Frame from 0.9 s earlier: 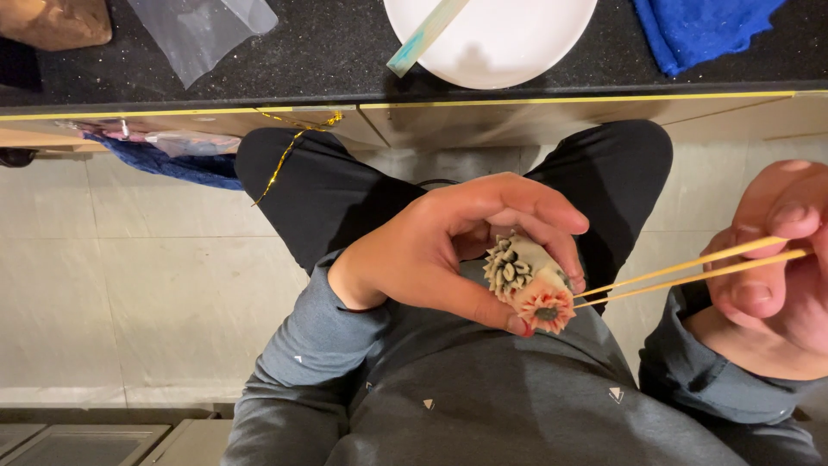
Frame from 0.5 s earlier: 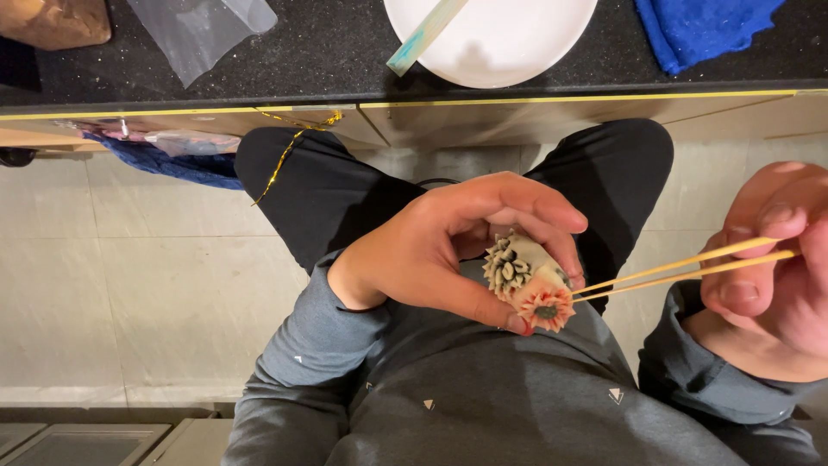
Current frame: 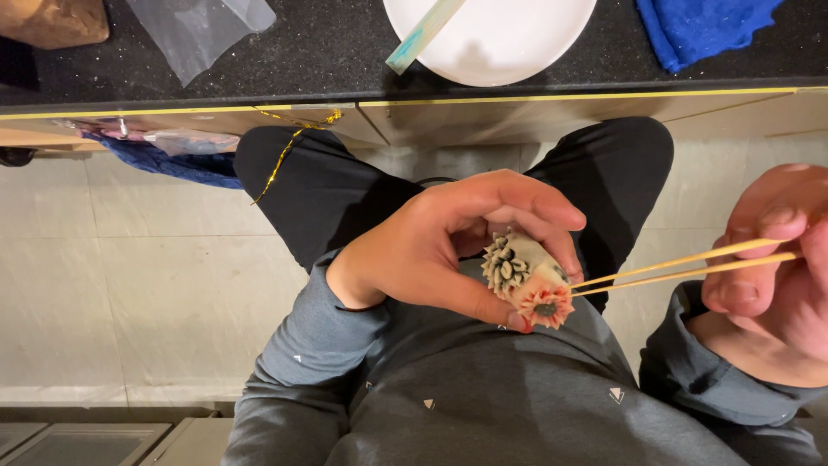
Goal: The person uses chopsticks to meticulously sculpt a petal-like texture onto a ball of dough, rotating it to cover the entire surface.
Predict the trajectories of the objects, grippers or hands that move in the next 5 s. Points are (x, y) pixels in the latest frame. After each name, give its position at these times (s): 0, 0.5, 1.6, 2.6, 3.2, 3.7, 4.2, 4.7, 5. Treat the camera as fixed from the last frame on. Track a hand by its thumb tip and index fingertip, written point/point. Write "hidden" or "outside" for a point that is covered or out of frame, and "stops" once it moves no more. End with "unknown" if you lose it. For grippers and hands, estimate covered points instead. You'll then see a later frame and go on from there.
flower-sculpted dough ball: (528, 280) (529, 275) (528, 274) (528, 297) (525, 303) (512, 293) stops
pair of thin wooden chopsticks: (681, 268) (686, 274) (719, 271) (679, 271) (668, 270) (671, 265) (656, 263) (645, 263) (640, 260)
left hand: (524, 329)/(576, 222) (525, 325)/(575, 216) (524, 327)/(574, 214) (515, 348)/(584, 252) (508, 356)/(581, 264) (490, 344)/(571, 256) stops
right hand: (817, 220)/(776, 236) outside/(788, 252) (817, 296)/(814, 297) (809, 221)/(781, 219) (788, 201)/(769, 217) (808, 198)/(765, 209) (781, 182)/(741, 213) (754, 165)/(731, 214) (775, 181)/(710, 221)

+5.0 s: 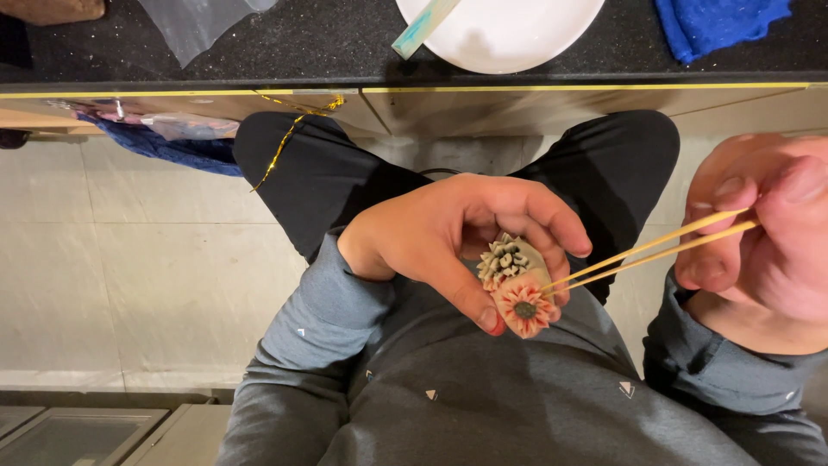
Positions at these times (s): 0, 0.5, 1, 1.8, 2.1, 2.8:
flower-sculpted dough ball: (517, 285) (519, 282) (522, 272) (521, 265) (526, 237) (526, 189)
pair of thin wooden chopsticks: (649, 252) (653, 254) (661, 256) (679, 249) (716, 214) (719, 262)
left hand: (492, 338)/(580, 250) (497, 335)/(583, 248) (501, 324)/(581, 233) (506, 317)/(577, 225) (516, 293)/(573, 178) (552, 236)/(519, 122)
right hand: (796, 173)/(724, 214) (791, 174)/(735, 217) (811, 212)/(769, 229) outside/(789, 224) (799, 245)/(815, 236) (819, 300)/(795, 296)

